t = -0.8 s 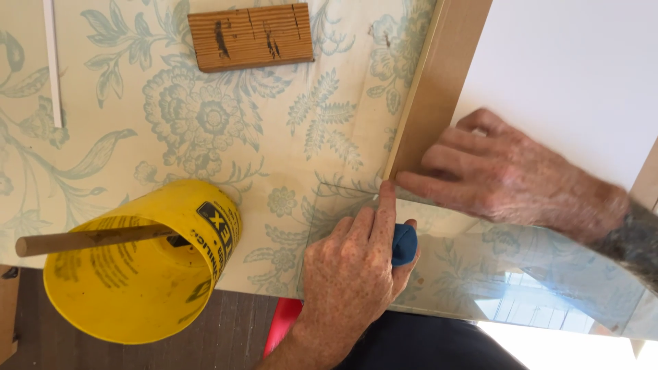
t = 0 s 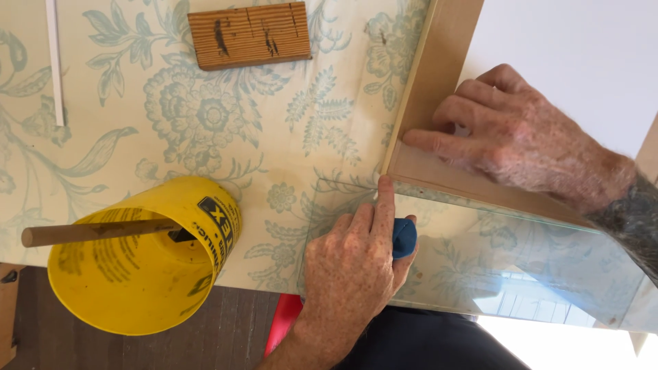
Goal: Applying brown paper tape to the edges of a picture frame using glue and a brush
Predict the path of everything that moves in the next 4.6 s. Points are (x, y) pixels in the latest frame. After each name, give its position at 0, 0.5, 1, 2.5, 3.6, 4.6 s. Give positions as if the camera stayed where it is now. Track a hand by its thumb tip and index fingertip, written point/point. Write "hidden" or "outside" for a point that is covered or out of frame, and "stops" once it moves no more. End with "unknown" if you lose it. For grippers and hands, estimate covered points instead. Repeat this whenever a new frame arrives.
blue cloth: (404, 237) (402, 237) (398, 250) (411, 243) (437, 271) (627, 256)
left hand: (413, 225)/(386, 176) (410, 228)/(386, 178) (407, 234)/(380, 190) (436, 237)/(410, 181) (474, 276)/(445, 221) outside
right hand: (454, 152)/(411, 146) (457, 144)/(416, 130) (406, 167)/(414, 169) (456, 182)/(477, 187) (652, 247)/outside (632, 256)/(631, 244)

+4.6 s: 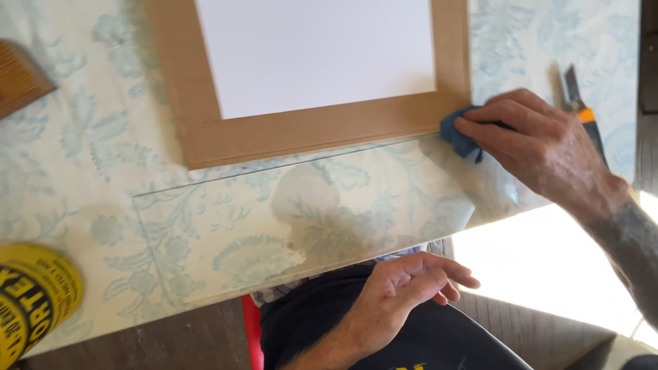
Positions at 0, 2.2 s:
blue cloth: (462, 134) (567, 215)
yellow glue tub with brush: (34, 298) outside
left hand: (444, 270)/(470, 279) outside
right hand: (467, 132)/(458, 121) (542, 201)/(536, 165)

